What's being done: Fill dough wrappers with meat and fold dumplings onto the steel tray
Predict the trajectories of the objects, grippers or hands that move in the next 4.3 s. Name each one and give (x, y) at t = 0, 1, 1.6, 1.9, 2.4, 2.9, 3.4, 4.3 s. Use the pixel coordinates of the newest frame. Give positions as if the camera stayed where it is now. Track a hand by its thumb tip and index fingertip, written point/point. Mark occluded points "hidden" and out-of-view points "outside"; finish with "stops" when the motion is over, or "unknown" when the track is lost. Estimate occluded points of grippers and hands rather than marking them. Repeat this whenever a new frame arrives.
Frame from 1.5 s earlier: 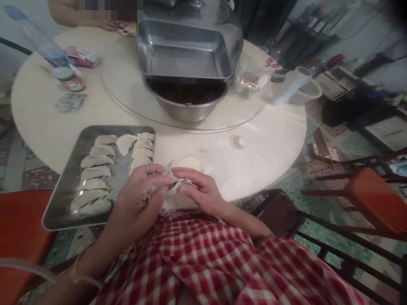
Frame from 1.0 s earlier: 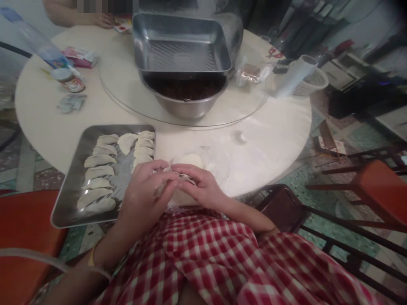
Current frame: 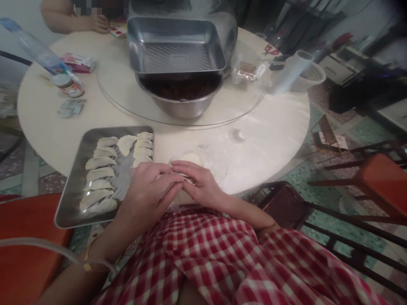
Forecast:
meat-filled dough dumpling: (182, 178) (176, 179) (176, 182) (175, 181) (175, 178) (172, 179) (173, 178) (178, 178)
left hand: (175, 182)/(181, 180) (163, 188)/(179, 185) (165, 181)/(174, 184) (164, 180)/(173, 184) (164, 175)/(161, 177) (155, 172)/(164, 182) (159, 183)/(166, 177) (165, 183)/(173, 178)
right hand: (177, 181)/(166, 170) (177, 184)/(166, 176) (176, 186)/(167, 178) (176, 183)/(170, 179) (177, 182)/(172, 176) (179, 181)/(174, 174) (180, 178)/(176, 171) (178, 181)/(173, 174)

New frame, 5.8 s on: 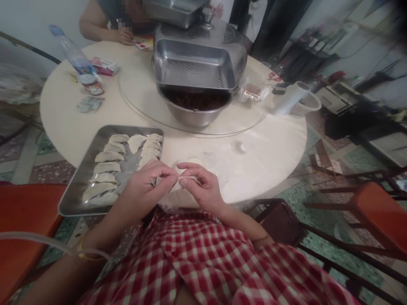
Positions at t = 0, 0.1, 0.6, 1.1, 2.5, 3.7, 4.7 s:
meat-filled dough dumpling: (179, 176) (179, 176) (177, 180) (175, 179) (172, 178) (170, 179) (168, 177)
left hand: (174, 175)/(176, 182) (173, 175)/(177, 181) (168, 181)/(172, 181) (167, 181)/(170, 181) (165, 180)/(166, 183) (168, 180)/(168, 177) (161, 183)/(161, 179)
right hand: (179, 181)/(179, 181) (181, 179)/(180, 179) (184, 175)/(179, 177) (183, 174)/(178, 175) (181, 175)/(176, 174) (175, 176)/(169, 176) (177, 175)/(172, 174)

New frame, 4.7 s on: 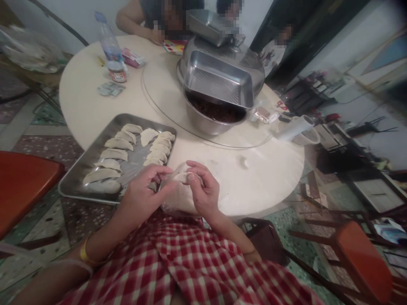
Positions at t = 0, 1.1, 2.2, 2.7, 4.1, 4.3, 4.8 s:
meat-filled dough dumpling: (180, 176) (178, 176) (176, 176) (187, 181) (184, 185) stops
left hand: (172, 180)/(171, 176) (176, 178)/(177, 170) (180, 175)/(183, 167) (179, 182)/(180, 179) (183, 186)/(181, 181) (180, 184)/(179, 182) (182, 187)/(182, 179)
right hand: (190, 176)/(185, 174) (191, 179)/(182, 168) (187, 179)/(189, 150) (197, 185)/(192, 180) (196, 189)/(186, 188) (202, 186)/(194, 182) (198, 186)/(196, 186)

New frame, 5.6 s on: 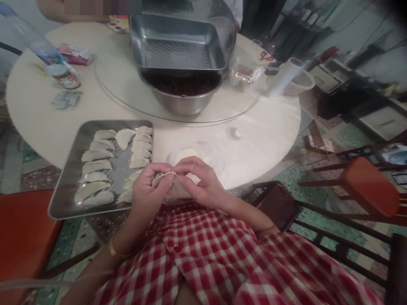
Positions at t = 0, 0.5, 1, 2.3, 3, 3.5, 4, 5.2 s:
meat-filled dough dumpling: (168, 176) (170, 176) (176, 175) (169, 183) (122, 157) (124, 155) (121, 157) (122, 159)
left hand: (172, 175)/(168, 172) (169, 174)/(171, 172) (174, 174)/(172, 173) (162, 165)/(175, 157) (119, 151)/(122, 147) (123, 154)/(122, 148) (115, 153)/(113, 160) (120, 148)/(116, 149)
right hand: (179, 177)/(170, 174) (178, 180)/(177, 169) (182, 176)/(177, 175) (168, 188)/(162, 168) (196, 159)/(190, 151) (199, 158)/(192, 151) stops

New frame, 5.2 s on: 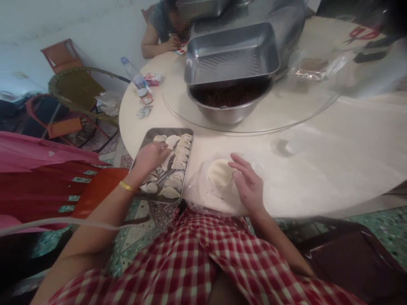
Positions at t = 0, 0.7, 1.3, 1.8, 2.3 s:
left hand: (168, 150)/(166, 149) (164, 160)/(158, 167) (167, 166)/(160, 174) (139, 168)/(136, 169) (143, 192)/(153, 191)
right hand: (233, 173)/(228, 165) (234, 173)/(228, 165) (233, 173)/(228, 165) (234, 173)/(229, 165) (275, 183)/(278, 170)

